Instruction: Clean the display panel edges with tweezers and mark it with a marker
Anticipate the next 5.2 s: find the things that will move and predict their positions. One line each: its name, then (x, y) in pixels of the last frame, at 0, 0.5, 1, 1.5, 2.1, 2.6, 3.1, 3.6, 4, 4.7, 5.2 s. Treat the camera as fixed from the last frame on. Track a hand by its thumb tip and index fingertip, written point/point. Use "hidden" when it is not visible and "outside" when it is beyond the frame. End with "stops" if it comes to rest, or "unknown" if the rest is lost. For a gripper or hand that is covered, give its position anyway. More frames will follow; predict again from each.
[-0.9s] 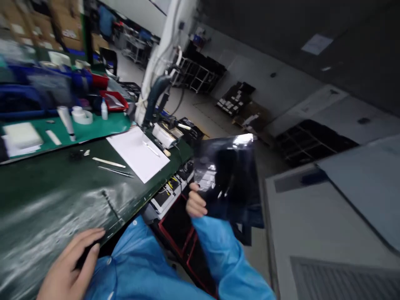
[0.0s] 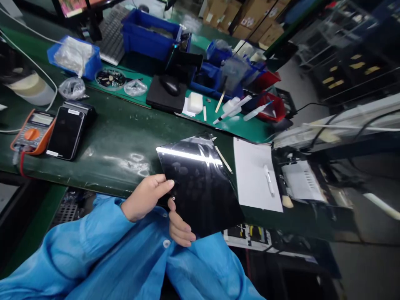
black display panel with silver back and flex cable: (200, 187) (187, 206) (192, 198) (195, 199) (216, 219) (185, 178) (181, 182) (177, 185) (171, 189) (164, 196) (165, 197)
left hand: (178, 181)/(175, 193) (165, 170)/(159, 181) (159, 193)/(170, 189) (156, 191)/(169, 189) (203, 221)/(189, 221) (173, 197)/(168, 193) (164, 203)/(161, 196) (167, 219)/(156, 178) (164, 194)/(153, 176) (157, 186)/(152, 178) (156, 187)/(153, 179)
right hand: (175, 192)/(166, 211) (236, 193)/(206, 184) (223, 200)/(223, 181) (226, 198)/(227, 181) (209, 171)/(198, 170) (234, 194)/(211, 177) (219, 208)/(212, 184) (216, 215)/(210, 189) (204, 219)/(198, 193) (197, 227)/(187, 199) (199, 228)/(191, 198)

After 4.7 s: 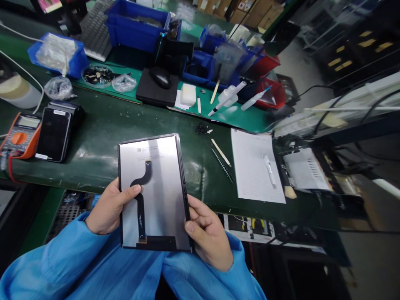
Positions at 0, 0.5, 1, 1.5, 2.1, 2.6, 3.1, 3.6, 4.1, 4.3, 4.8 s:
left hand: (145, 183)/(142, 175) (145, 184)/(143, 176) (145, 184)/(142, 174) (144, 184)/(141, 176) (149, 188)/(144, 181) (150, 194)/(143, 182) (155, 203)/(147, 197) (151, 201)/(145, 195) (152, 204)/(151, 208) (151, 203)/(151, 207) (154, 205)/(149, 210)
right hand: (187, 224)/(178, 194) (189, 225)/(181, 194) (189, 224)/(178, 195) (189, 218)/(183, 197) (190, 201)/(180, 202) (187, 199)/(183, 206) (189, 202)/(190, 208) (191, 202)/(191, 209) (195, 202)/(192, 207) stops

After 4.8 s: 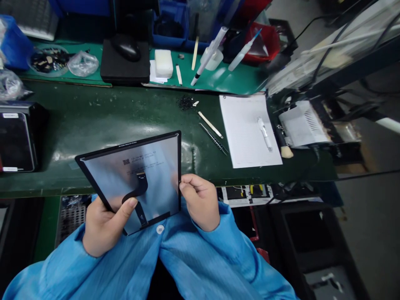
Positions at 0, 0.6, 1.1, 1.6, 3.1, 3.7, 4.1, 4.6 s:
black display panel with silver back and flex cable: (136, 182) (135, 181) (136, 182) (135, 182) (145, 176) (150, 96) (148, 96) (147, 98)
left hand: (135, 197)/(132, 203) (134, 198)/(131, 203) (136, 201)/(134, 207) (134, 200)/(132, 207) (126, 181)/(130, 171) (141, 93)/(134, 93) (138, 96)/(129, 100) (139, 101)/(130, 103)
right hand: (182, 183)/(179, 191) (180, 183)/(177, 189) (179, 183)/(177, 187) (179, 182)/(176, 187) (176, 160)/(170, 167) (181, 89)/(177, 100) (184, 93)/(175, 99) (180, 93)/(177, 102)

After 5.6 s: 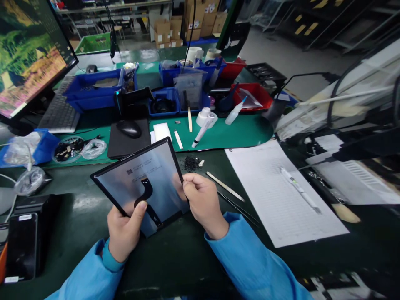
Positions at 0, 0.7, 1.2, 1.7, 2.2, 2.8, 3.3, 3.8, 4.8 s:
black display panel with silver back and flex cable: (146, 186) (147, 187) (146, 188) (146, 187) (146, 188) (145, 186) (140, 186) (115, 220) (90, 223)
black tweezers: (238, 208) (238, 208) (238, 208) (238, 208) (238, 208) (238, 208) (238, 208) (238, 208) (188, 170)
left hand: (143, 200)/(138, 204) (143, 201)/(140, 206) (144, 201)/(139, 206) (143, 201)/(139, 207) (142, 201)/(139, 205) (141, 198)/(135, 197) (130, 189)/(125, 182) (123, 180)/(135, 172) (101, 191)/(124, 191)
right hand: (184, 184)/(184, 192) (183, 183)/(183, 191) (183, 184)/(185, 193) (183, 184)/(184, 193) (183, 183)/(183, 193) (181, 181)/(175, 187) (169, 188)/(166, 195) (142, 217)/(140, 217) (170, 183)/(170, 175)

